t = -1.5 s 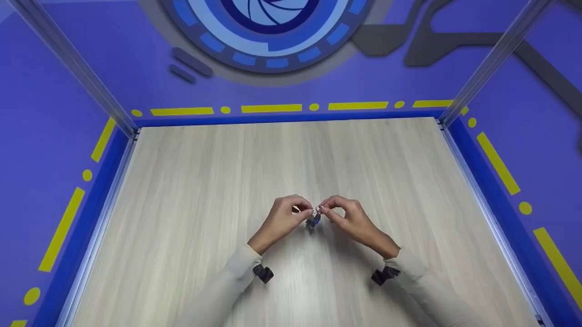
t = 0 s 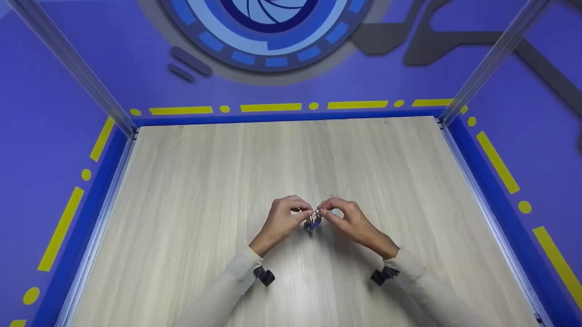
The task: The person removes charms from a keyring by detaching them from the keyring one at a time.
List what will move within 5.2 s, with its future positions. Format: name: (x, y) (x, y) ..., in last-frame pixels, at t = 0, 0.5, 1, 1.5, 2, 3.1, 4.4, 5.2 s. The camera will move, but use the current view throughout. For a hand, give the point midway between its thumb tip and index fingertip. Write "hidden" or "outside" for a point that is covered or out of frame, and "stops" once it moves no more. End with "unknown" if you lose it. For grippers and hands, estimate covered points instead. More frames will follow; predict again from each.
metal keyring with hanging charms: (314, 218) (314, 218) (311, 218) (309, 218) (305, 215) (303, 213) (309, 213) (308, 214)
right hand: (323, 217) (325, 216) (321, 220) (316, 225) (322, 218) (317, 203) (311, 212) (313, 214)

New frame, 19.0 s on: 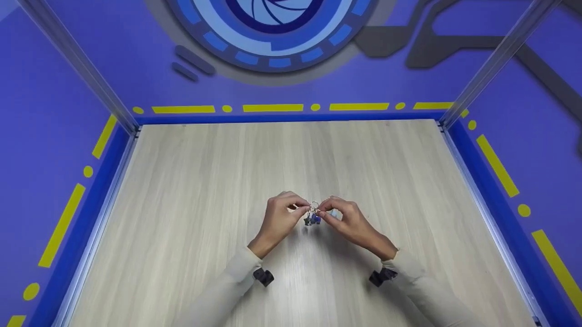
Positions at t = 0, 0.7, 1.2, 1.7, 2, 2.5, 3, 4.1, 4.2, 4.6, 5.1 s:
blue elephant charm: (315, 218) (314, 209) (316, 196) stops
right hand: (322, 217) (322, 205) (321, 191) (319, 184) (320, 186) (315, 205) (313, 213) stops

